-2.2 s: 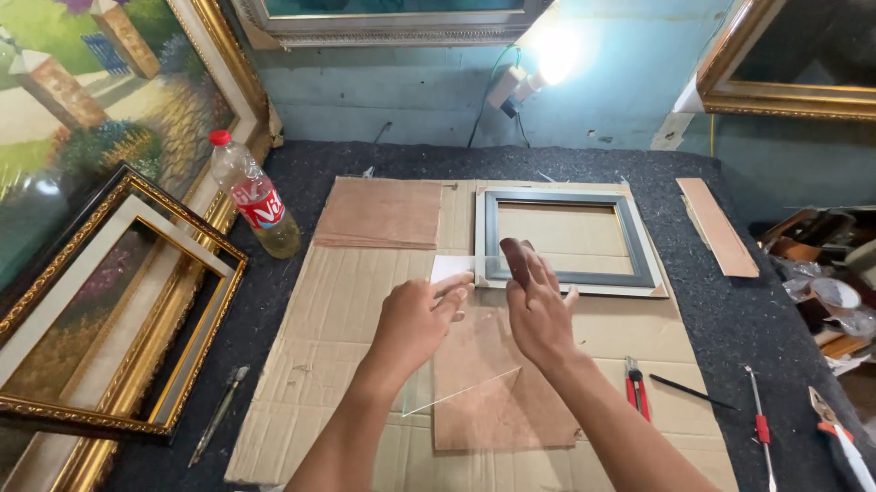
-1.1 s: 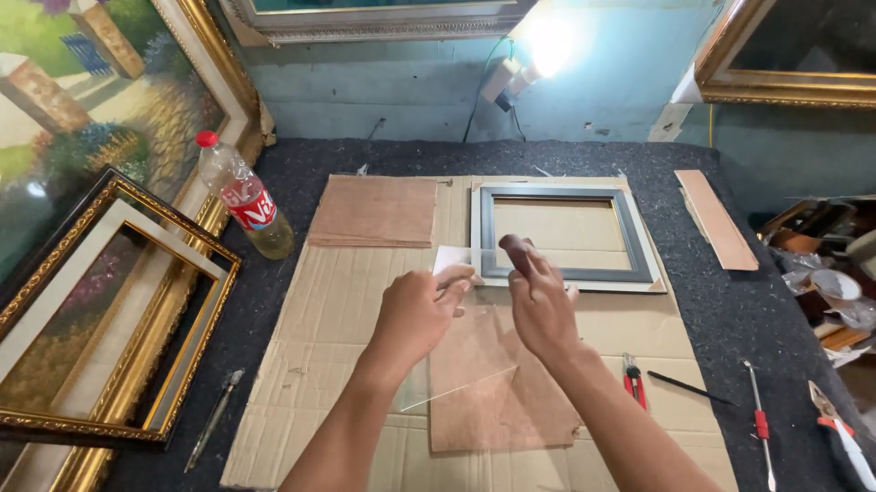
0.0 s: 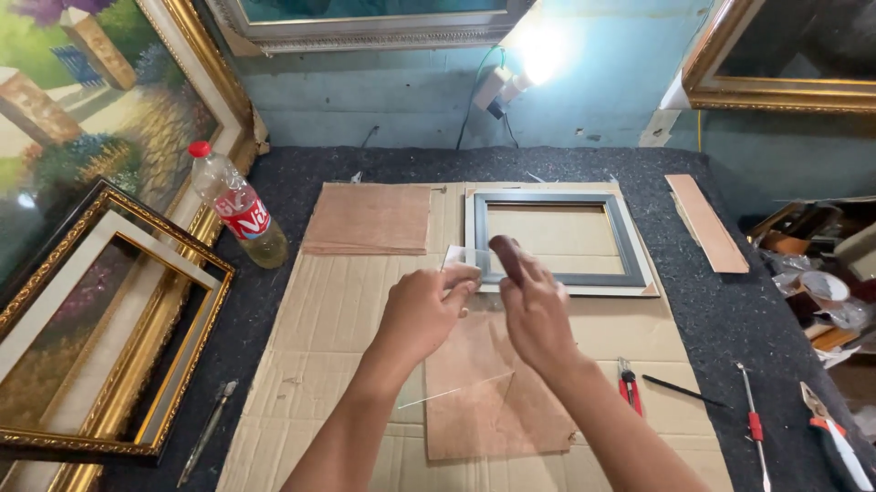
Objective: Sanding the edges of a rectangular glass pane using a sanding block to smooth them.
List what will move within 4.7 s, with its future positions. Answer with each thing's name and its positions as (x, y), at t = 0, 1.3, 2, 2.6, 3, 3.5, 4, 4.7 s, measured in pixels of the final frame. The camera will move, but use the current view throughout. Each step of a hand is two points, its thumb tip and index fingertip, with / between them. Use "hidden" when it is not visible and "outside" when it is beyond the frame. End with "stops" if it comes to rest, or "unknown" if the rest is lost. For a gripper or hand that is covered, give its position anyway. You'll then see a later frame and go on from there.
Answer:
clear rectangular glass pane: (478, 317) (478, 325) (471, 328) (465, 328) (464, 331) (474, 328) (477, 323) (485, 321)
dark reddish-brown sanding block: (509, 260) (497, 260) (453, 260) (522, 266) (467, 273) (470, 270) (500, 271) (531, 271)
left hand: (476, 289)/(480, 280) (476, 300)/(480, 292) (464, 301)/(466, 307) (447, 302)/(452, 292) (456, 302)/(458, 292) (468, 294)/(471, 286) (476, 296)/(483, 282) (487, 295)/(482, 290)
right hand: (506, 282)/(494, 241) (502, 285)/(491, 259) (472, 301)/(439, 244) (512, 293)/(507, 243) (472, 307)/(456, 249) (476, 307)/(466, 245) (501, 304)/(489, 244) (527, 303)/(523, 246)

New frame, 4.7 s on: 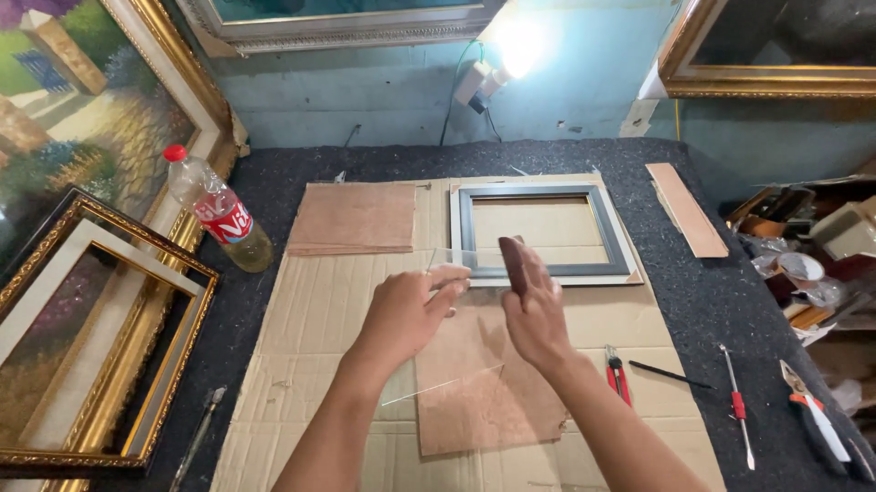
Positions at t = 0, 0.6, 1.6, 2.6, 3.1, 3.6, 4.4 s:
clear rectangular glass pane: (467, 314) (460, 318) (449, 325) (451, 316) (459, 314) stops
dark reddish-brown sanding block: (513, 264) (525, 266) (486, 269) (507, 260) (514, 258) (506, 258) (505, 257)
left hand: (467, 288)/(463, 284) (454, 284)/(457, 279) (437, 288)/(442, 282) (434, 281)/(439, 271) (451, 280)/(455, 273) stops
right hand: (510, 295)/(504, 239) (519, 293)/(513, 243) (491, 298)/(470, 246) (498, 289)/(498, 236) (507, 284)/(509, 236) (500, 284)/(498, 232) (501, 284)/(497, 234)

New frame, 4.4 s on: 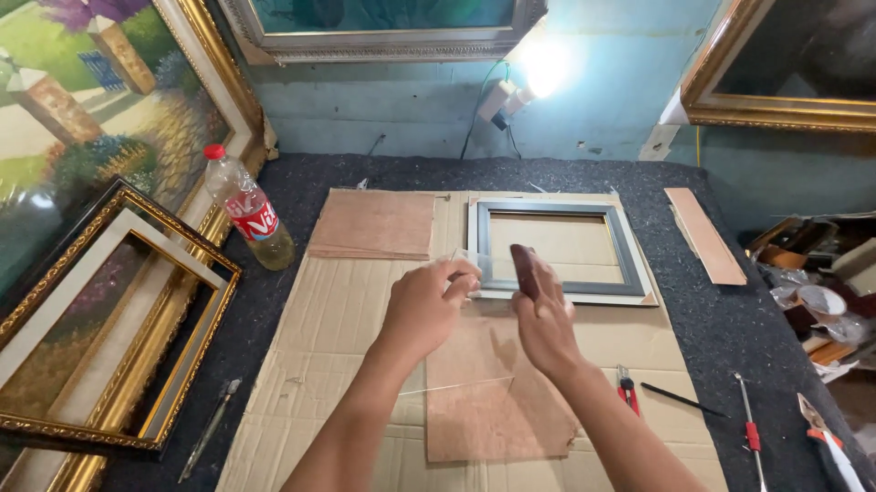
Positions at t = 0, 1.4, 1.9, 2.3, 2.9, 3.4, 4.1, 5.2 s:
dark reddish-brown sanding block: (524, 269) (475, 264) (478, 266) (513, 266) (506, 264) (512, 263) (486, 253) (488, 259)
right hand: (518, 295)/(517, 246) (481, 294)/(462, 244) (485, 298)/(459, 252) (509, 292)/(499, 245) (503, 286)/(486, 247) (509, 280)/(495, 256) (501, 291)/(485, 235) (503, 299)/(482, 244)

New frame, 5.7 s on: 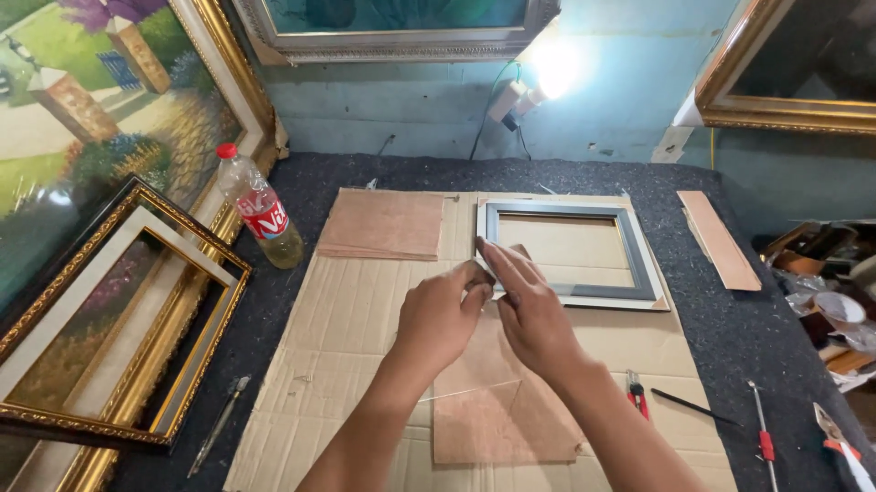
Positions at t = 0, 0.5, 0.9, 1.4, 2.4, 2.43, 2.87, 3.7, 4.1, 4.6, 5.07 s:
dark reddish-brown sanding block: (493, 260) (485, 254) (486, 256) (503, 255) (500, 256) (500, 256) (540, 273) (561, 276) (544, 271) (533, 265) (499, 258)
left hand: (479, 291)/(484, 285) (484, 286)/(485, 283) (487, 288)/(484, 284) (493, 307)/(501, 312) (492, 282)/(490, 276) (489, 284)/(488, 278) (482, 296)/(483, 290) (492, 288)/(494, 283) (500, 282)/(499, 277) (502, 282)/(500, 277) (489, 283)/(487, 280)
right hand: (507, 300)/(480, 243) (511, 291)/(476, 239) (513, 290)/(478, 239) (521, 288)/(478, 245) (517, 300)/(492, 238) (516, 301)/(488, 239) (538, 303)/(528, 253) (564, 315)/(553, 259) (540, 311)/(535, 253) (537, 305)/(522, 246) (509, 304)/(484, 242)

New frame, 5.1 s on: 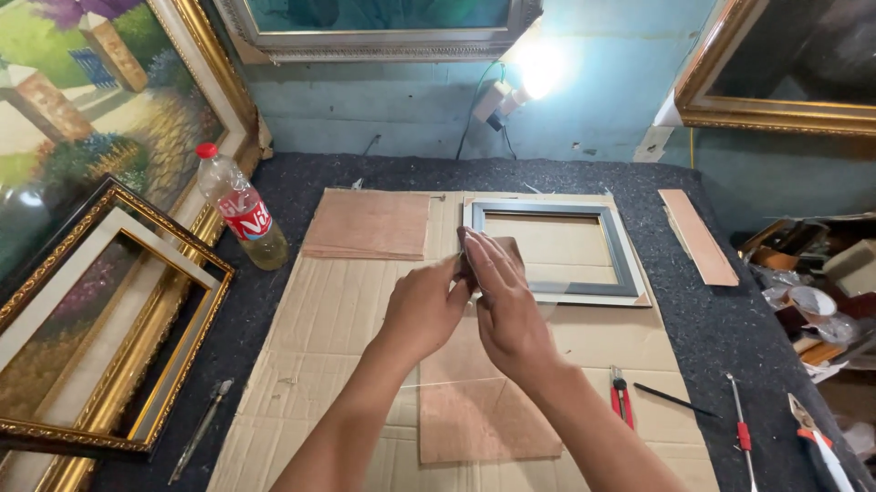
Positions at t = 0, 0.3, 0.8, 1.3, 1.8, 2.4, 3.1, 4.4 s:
dark reddish-brown sanding block: (482, 256) (531, 270) (526, 268) (531, 270) (544, 272) (560, 277) (534, 267) (532, 270)
left hand: (471, 280)/(470, 278) (459, 286)/(463, 280) (456, 283)/(460, 276) (457, 289)/(460, 283) (468, 283)/(471, 280) (479, 285)/(479, 280) (495, 279)/(489, 274) (478, 286)/(478, 283)
right hand: (492, 300)/(467, 239) (531, 295)/(516, 252) (523, 297)/(511, 250) (529, 298)/(518, 253) (541, 296)/(533, 253) (555, 302)/(550, 258) (523, 299)/(513, 244) (539, 297)/(516, 254)

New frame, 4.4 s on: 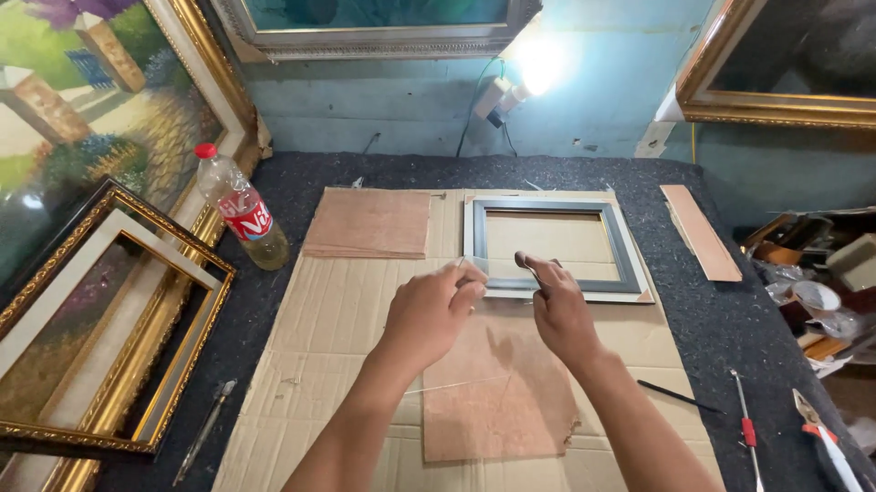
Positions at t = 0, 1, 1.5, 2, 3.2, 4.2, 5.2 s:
left hand: (478, 287)/(478, 284) (470, 290)/(471, 283) (475, 285)/(476, 279) (473, 289)/(474, 283) (479, 281)/(487, 277) (469, 270)/(481, 268) (480, 272)/(485, 266)

